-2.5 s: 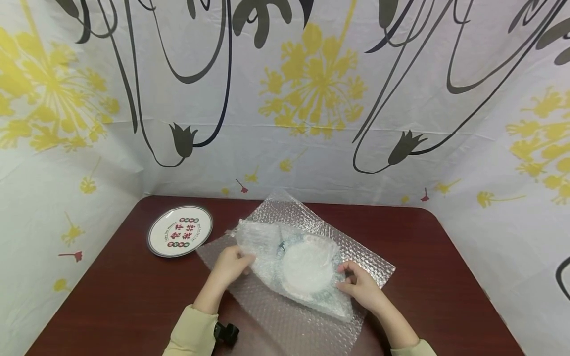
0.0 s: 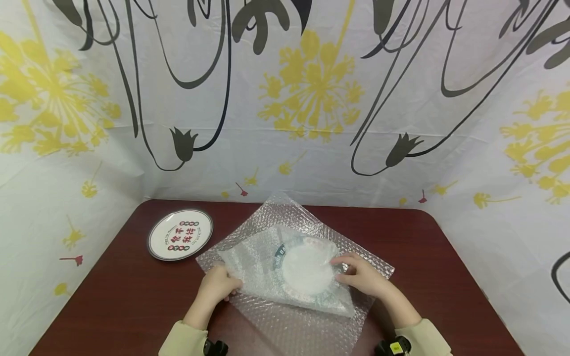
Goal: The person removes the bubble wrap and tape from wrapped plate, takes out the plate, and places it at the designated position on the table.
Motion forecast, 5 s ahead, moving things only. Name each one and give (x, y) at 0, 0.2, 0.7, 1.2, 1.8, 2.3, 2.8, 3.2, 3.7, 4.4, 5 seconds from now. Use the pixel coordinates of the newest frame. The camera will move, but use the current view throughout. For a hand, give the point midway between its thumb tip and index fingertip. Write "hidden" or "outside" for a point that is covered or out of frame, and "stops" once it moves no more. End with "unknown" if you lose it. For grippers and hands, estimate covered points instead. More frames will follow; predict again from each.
left hand: (239, 289) (239, 288) (238, 288) (239, 288) (239, 288) (239, 287) (241, 283) (235, 270) (233, 275) (233, 283) (229, 289)
right hand: (338, 269) (337, 266) (337, 257) (337, 251) (337, 254) (337, 268) (341, 273) (351, 271) (366, 266) (384, 267) (396, 265)

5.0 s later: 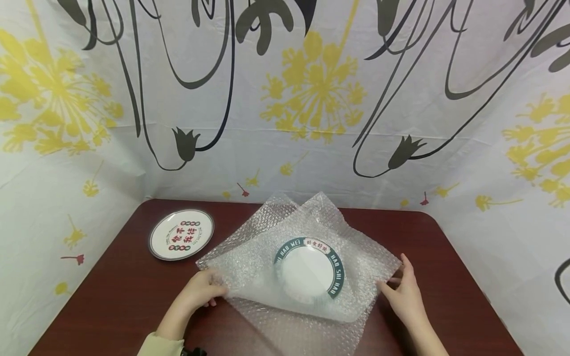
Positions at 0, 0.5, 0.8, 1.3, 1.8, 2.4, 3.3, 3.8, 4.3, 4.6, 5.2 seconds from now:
left hand: (229, 289) (227, 292) (224, 287) (226, 276) (228, 281) (227, 281) (237, 283) (255, 274) (267, 257) (274, 253) (281, 256)
right hand: (397, 268) (387, 274) (383, 276) (381, 279) (380, 279) (376, 277) stops

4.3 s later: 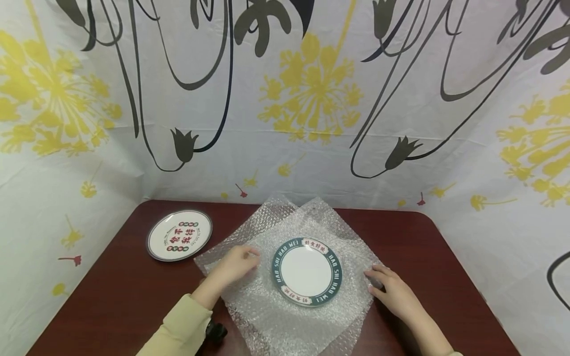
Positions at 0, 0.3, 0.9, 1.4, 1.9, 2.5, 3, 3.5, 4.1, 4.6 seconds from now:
teal-rimmed white plate: (306, 271) (306, 271) (306, 271) (307, 271) (307, 271) (307, 272) (306, 268) (305, 263) (302, 258) (295, 250)
left hand: (265, 257) (272, 253) (279, 256) (280, 261) (280, 264) (281, 267) (280, 265) (279, 265) (276, 260) (269, 254)

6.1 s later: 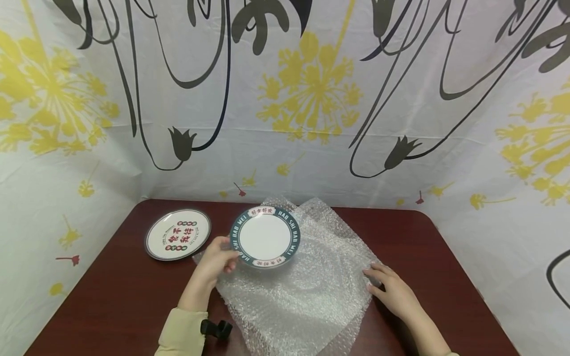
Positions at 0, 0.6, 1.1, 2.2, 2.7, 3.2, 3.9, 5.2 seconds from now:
teal-rimmed white plate: (265, 236) (253, 232) (241, 228) (214, 224) (203, 223) (192, 224) (184, 228) (177, 235)
left hand: (240, 247) (229, 245) (218, 243) (193, 241) (181, 243) (172, 246) (162, 249) (163, 254)

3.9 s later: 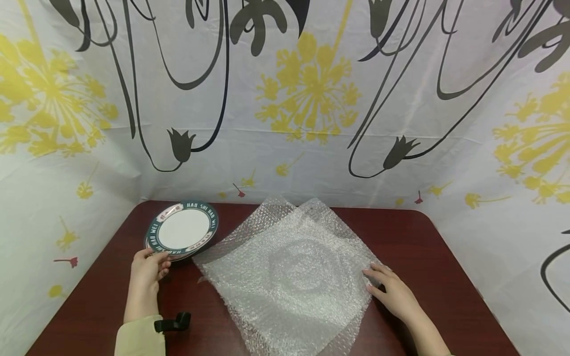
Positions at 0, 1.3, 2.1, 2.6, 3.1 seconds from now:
left hand: (161, 250) (162, 256) (162, 259) (170, 258) (172, 258)

